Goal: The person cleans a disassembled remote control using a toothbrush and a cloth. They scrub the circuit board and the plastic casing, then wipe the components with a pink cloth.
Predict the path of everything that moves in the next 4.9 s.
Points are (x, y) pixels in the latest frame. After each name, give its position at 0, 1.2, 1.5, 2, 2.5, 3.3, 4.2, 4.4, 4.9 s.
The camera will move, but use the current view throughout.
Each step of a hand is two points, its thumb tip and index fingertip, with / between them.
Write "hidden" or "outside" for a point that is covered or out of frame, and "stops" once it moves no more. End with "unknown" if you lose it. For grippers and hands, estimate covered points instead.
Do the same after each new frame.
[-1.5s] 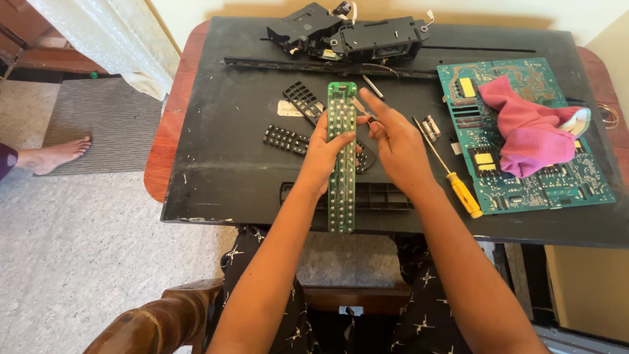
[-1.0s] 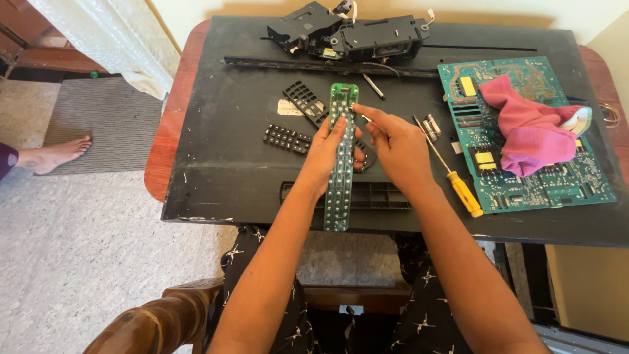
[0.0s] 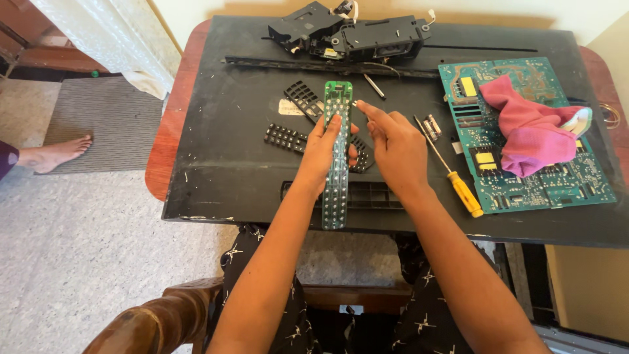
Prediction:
long green remote circuit board with red back: (336, 155) (343, 161) (345, 162) (340, 158) (325, 155) (328, 140) (336, 144) stops
orange toothbrush: hidden hidden hidden hidden (392, 148) (391, 105) (383, 102) (388, 100) (374, 113)
small metal pry tool with red grip: (370, 117) hidden hidden hidden (424, 153) hidden hidden hidden hidden
left hand: (337, 116)/(349, 123) (349, 123)/(359, 123) (350, 124)/(360, 125) (349, 121)/(357, 124) (310, 118)/(332, 118) (320, 119)/(322, 104) (323, 115)/(342, 108) (325, 117)/(341, 104) (311, 109)/(345, 107)
right hand: (372, 125)/(362, 101) (383, 124)/(368, 99) (381, 124)/(366, 99) (384, 119)/(374, 94) (415, 158)/(424, 147) (398, 119)/(396, 95) (401, 124)/(381, 93) (406, 123)/(386, 91) (399, 135)/(367, 107)

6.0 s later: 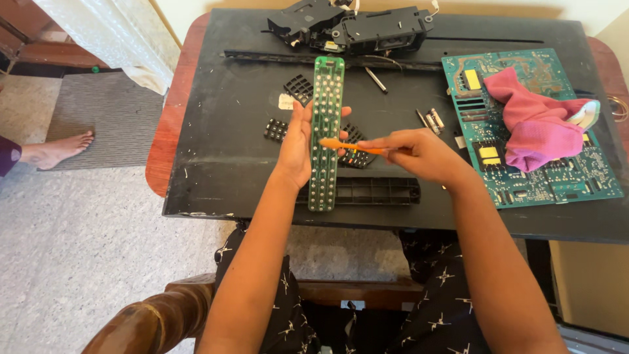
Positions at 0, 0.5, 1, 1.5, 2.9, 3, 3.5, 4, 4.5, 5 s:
long green remote circuit board with red back: (325, 135) (320, 130) (316, 137) (321, 137) (331, 144) (331, 145) (358, 162) (317, 137) (322, 137) (345, 151)
orange toothbrush: (366, 148) (359, 166) (400, 124) (401, 141) stops
pink cloth: (538, 123) (538, 123) (538, 123) (538, 123) (363, 140) (360, 140) (400, 101) (331, 149) (339, 147) (359, 134)
left hand: (294, 102)/(332, 98) (299, 103)/(329, 101) (297, 109)/(321, 104) (304, 108)/(330, 104) (334, 125)/(350, 131) (330, 120)/(351, 123) (353, 128)/(376, 140) (297, 106)/(338, 93) (305, 108)/(339, 98) (333, 117)/(363, 116)
right hand: (393, 157)/(365, 143) (391, 173)/(363, 166) (406, 136)/(406, 119) (470, 120)/(485, 99) (367, 140)/(360, 110) (364, 139)/(360, 107) (388, 108)/(407, 67) (324, 161)/(323, 131) (330, 164)/(320, 146) (346, 145)/(349, 118)

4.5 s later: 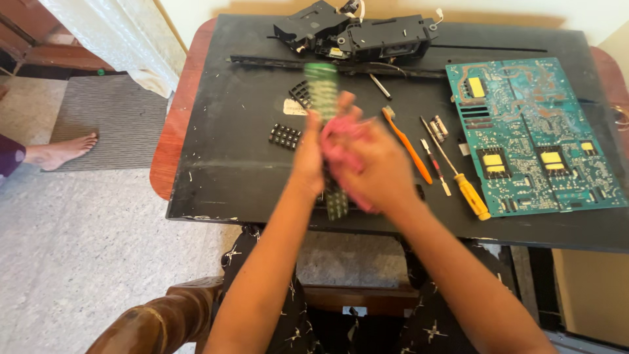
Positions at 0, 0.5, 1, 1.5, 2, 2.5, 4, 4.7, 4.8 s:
long green remote circuit board with red back: (325, 141) (348, 154) (279, 128) (301, 106) (295, 112) (368, 140) (364, 134) (308, 110) (314, 111)
pink cloth: (344, 150) (364, 138) (314, 174) (356, 168) (362, 147) (396, 120) (401, 111) (490, 114) (513, 125)
left hand: (309, 111)/(342, 101) (337, 120)/(366, 120) (253, 102)/(273, 91) (291, 110)/(308, 89) (275, 106)/(305, 102) (356, 134)/(382, 132) (353, 132)/(371, 120) (294, 104)/(318, 90) (300, 107)/(317, 89)
right hand: (334, 168)/(325, 149) (351, 149)/(353, 122) (304, 206)/(304, 168) (339, 166)/(340, 140) (358, 164)/(350, 141) (389, 133)/(389, 111) (387, 125)/(390, 112) (469, 129)/(486, 107) (489, 138)/(508, 107)

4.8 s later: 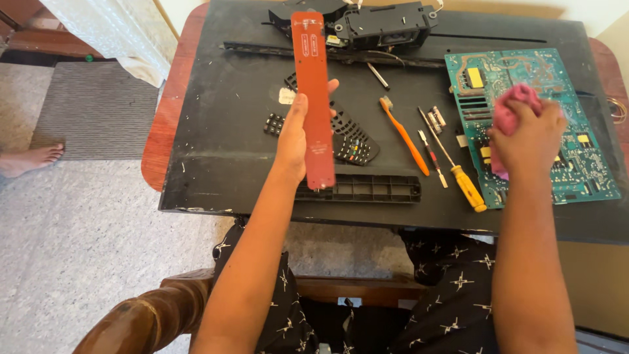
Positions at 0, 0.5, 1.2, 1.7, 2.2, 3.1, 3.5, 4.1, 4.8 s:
long green remote circuit board with red back: (314, 101) (339, 119) (345, 173) (346, 182) (349, 169) (350, 185) (349, 182) (352, 179) (354, 180)
pink cloth: (515, 118) (515, 134) stops
left hand: (301, 96)/(317, 78) (340, 123)/(334, 101) (291, 139)/(294, 133) (296, 163)/(297, 155) (298, 153)/(299, 154) (296, 177)/(301, 166) (296, 176)/(296, 165) (288, 182)/(292, 158) (290, 181)/(292, 164)
right hand: (490, 131)/(510, 101) (370, 126)/(362, 109) (369, 191)/(360, 160) (367, 198)/(357, 170) (376, 187)/(363, 166) (369, 207)/(348, 175) (368, 202)/(347, 171) (431, 154)/(425, 138) (414, 188)/(412, 165)

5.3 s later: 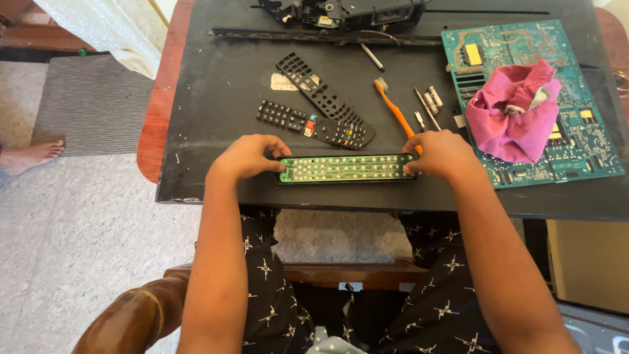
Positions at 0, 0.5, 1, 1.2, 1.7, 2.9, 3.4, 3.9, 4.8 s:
orange toothbrush: (400, 118) (400, 118) (400, 118) (400, 118) (400, 118) (400, 118) (401, 118) (300, 122) (318, 119)
black rubber remote keypad: (313, 126) (313, 126) (313, 126) (313, 126) (311, 128) (280, 101) (272, 95) (268, 93) (287, 92)
left hand: (282, 171)/(285, 155) (309, 176)/(304, 155) (309, 178)/(305, 153) (308, 177)/(305, 155) (327, 149)/(323, 130) (243, 76)/(259, 48) (229, 82)/(263, 47) (230, 83)/(250, 53) (264, 88)/(278, 64)
right hand: (408, 175)/(409, 152) (404, 176)/(411, 154) (404, 177)/(412, 155) (402, 172)/(409, 148) (351, 137)/(361, 114) (392, 110)/(396, 76) (404, 128)/(403, 109) (322, 147)/(305, 119) (342, 154)/(321, 122)

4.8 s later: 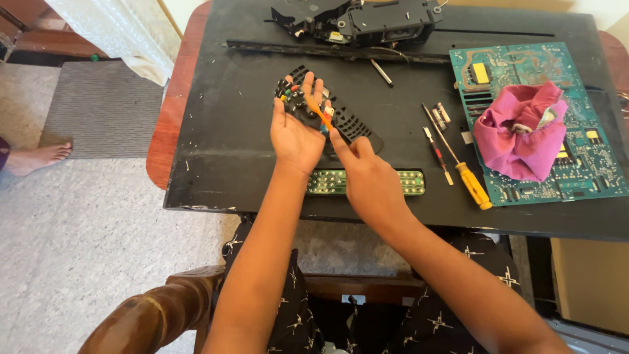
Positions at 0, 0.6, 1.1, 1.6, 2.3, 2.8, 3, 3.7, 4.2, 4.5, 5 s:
orange toothbrush: (332, 131) (376, 107) (377, 110) (382, 109) (383, 108) (375, 112) (387, 109) (398, 101) (383, 113) (385, 110) (376, 115)
black rubber remote keypad: (300, 102) (326, 111) (342, 126) (341, 125) (337, 123) (344, 127) (345, 126) (341, 125) (341, 125) (332, 121) (345, 126)
left hand: (278, 99)/(292, 76) (321, 102)/(330, 82) (341, 109)/(353, 105) (343, 109)/(352, 97) (334, 109)/(345, 96) (338, 115)/(353, 100) (339, 117)/(353, 101) (336, 113)/(349, 104) (338, 118)/(351, 103) (330, 113)/(343, 99) (341, 123)/(354, 108)
right hand: (355, 165)/(335, 133) (400, 119)/(379, 99) (394, 117)/(380, 102) (396, 116)/(386, 101) (399, 114)/(385, 100) (394, 115)/(382, 103) (398, 114)/(386, 100) (413, 109)/(399, 94) (399, 117)/(388, 104) (399, 116)/(388, 102) (396, 117)/(379, 104)

